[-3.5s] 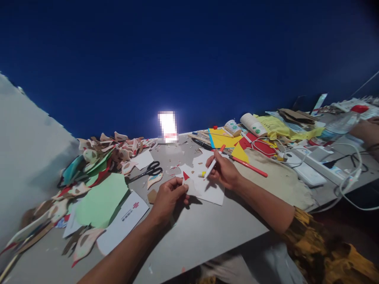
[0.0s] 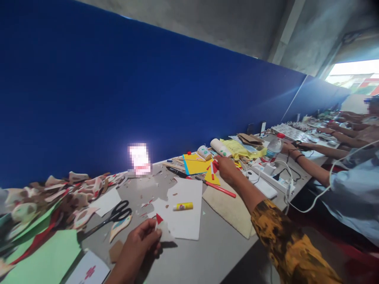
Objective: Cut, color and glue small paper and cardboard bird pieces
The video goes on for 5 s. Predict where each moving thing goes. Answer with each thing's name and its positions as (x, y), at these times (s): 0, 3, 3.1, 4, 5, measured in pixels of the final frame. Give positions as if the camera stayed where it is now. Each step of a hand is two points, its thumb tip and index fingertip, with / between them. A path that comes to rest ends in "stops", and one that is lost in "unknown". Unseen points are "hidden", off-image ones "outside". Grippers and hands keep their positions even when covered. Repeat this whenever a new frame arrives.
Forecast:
white marker with teal end: hidden hidden (245, 127) (171, 207) (186, 188)
teal marker cap: hidden hidden (241, 132) (153, 223) (153, 221)
left hand: (165, 230)/(158, 228) (164, 229)/(157, 230) (165, 231)/(160, 231) (155, 225)/(160, 224) (158, 222)/(161, 220)

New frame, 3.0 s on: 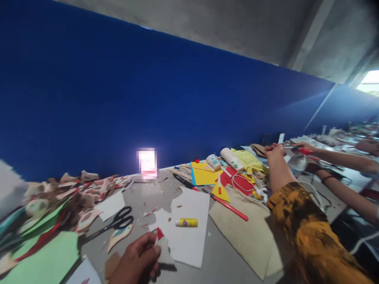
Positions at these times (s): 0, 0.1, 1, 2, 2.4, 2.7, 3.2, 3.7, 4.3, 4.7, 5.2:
white paper bird cutout with red beak: (163, 245) (164, 246) (166, 249) (167, 250) (171, 247) (173, 245) (170, 250) (164, 236) (167, 241) stops
white marker with teal end: hidden (262, 138) (174, 224) (192, 204) (196, 204) (188, 217) (185, 233) (192, 218) (189, 231) stops
teal marker cap: hidden (256, 142) (154, 240) (154, 238) hidden hidden hidden (150, 245) (152, 248) stops
left hand: (165, 248)/(157, 247) (166, 250)/(160, 248) (156, 243)/(161, 242) (159, 240)/(162, 236) unknown

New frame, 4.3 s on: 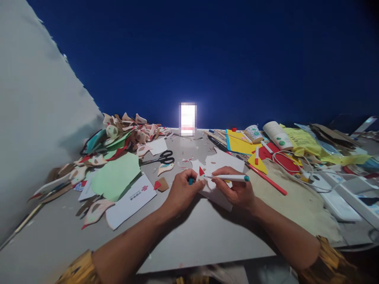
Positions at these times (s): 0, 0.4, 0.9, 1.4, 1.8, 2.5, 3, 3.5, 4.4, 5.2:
white paper bird cutout with red beak: (204, 180) (204, 180) (204, 180) (205, 180) (205, 177) (205, 179) (205, 180) (205, 180) (206, 176) (206, 172)
white marker with teal end: (229, 177) (227, 178) (227, 177) (236, 172) (235, 170) (229, 177) (229, 178) (229, 178) (227, 175) (224, 176)
right hand: (215, 179)/(213, 178) (214, 180)/(211, 179) (215, 179)/(212, 178) (221, 172)/(220, 172) (220, 170)/(218, 168) (216, 179)/(213, 179) (216, 179)/(213, 179) (216, 179)/(212, 179) (213, 176)/(212, 169) (211, 175)/(213, 169)

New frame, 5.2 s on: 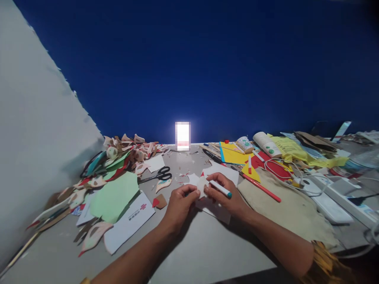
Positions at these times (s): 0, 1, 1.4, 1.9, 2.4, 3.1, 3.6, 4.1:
white marker with teal end: (219, 188) (226, 184) (226, 184) (225, 184) (226, 183) (226, 183) (226, 183) (232, 181)
right hand: (206, 187)/(208, 182) (212, 184)/(211, 185) (212, 184)/(211, 185) (212, 184)/(211, 185) (212, 184)/(211, 185) (213, 183)/(212, 185) (213, 183)/(213, 184) (218, 179)/(218, 181)

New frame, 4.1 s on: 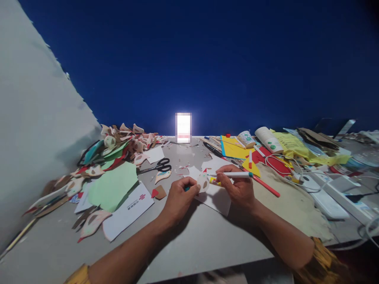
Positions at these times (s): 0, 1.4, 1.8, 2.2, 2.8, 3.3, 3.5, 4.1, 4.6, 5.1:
white paper bird cutout with red beak: (203, 183) (202, 180) (199, 176) (201, 175) (201, 180) stops
white marker with teal end: (233, 174) (225, 179) (223, 179) (224, 175) (225, 174) (226, 176) (226, 175) (226, 174) (224, 177) (223, 179)
left hand: (200, 187)/(198, 190) (202, 183)/(195, 186) (200, 181)/(195, 184) (203, 185)/(195, 183) (200, 182)/(195, 179) (201, 185)/(195, 181) (201, 186)/(196, 183) (200, 181)/(193, 183) (205, 188)/(199, 185) (204, 186)/(198, 187)
right hand: (219, 173)/(218, 175) (211, 177)/(209, 174) (209, 180)/(207, 178) (210, 180)/(208, 173) (210, 171)/(207, 176) (209, 177)/(210, 178) (210, 176)/(211, 179) (213, 169)/(210, 176) (209, 174)/(210, 179) (208, 177)/(210, 183)

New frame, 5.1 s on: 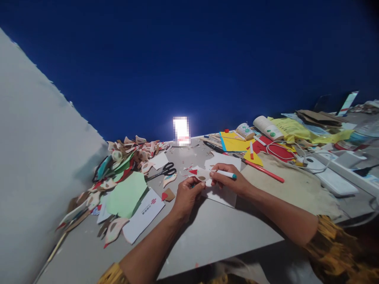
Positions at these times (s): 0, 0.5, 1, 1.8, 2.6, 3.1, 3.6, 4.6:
white paper bird cutout with red beak: (203, 177) (202, 176) (203, 175) (201, 181) (191, 172) stops
white marker with teal end: (224, 174) (224, 174) (226, 175) (222, 181) (227, 166) (212, 174) (212, 178) (212, 180)
teal marker cap: hidden hidden (200, 196) (220, 223) (227, 228) (204, 174) (205, 178) (204, 178)
left hand: (208, 182)/(202, 185) (206, 184)/(203, 188) (207, 182)/(205, 180) (204, 179)/(200, 181) (223, 226)/(221, 225) (204, 175)/(204, 174) (204, 180)/(205, 179) (202, 179)/(203, 178)
right hand: (210, 173)/(213, 179) (210, 174)/(214, 181) (211, 172)/(214, 178) (209, 180)/(208, 179) (217, 165)/(215, 162) (215, 172)/(217, 173) (218, 176)/(219, 178) (216, 179)/(217, 180)

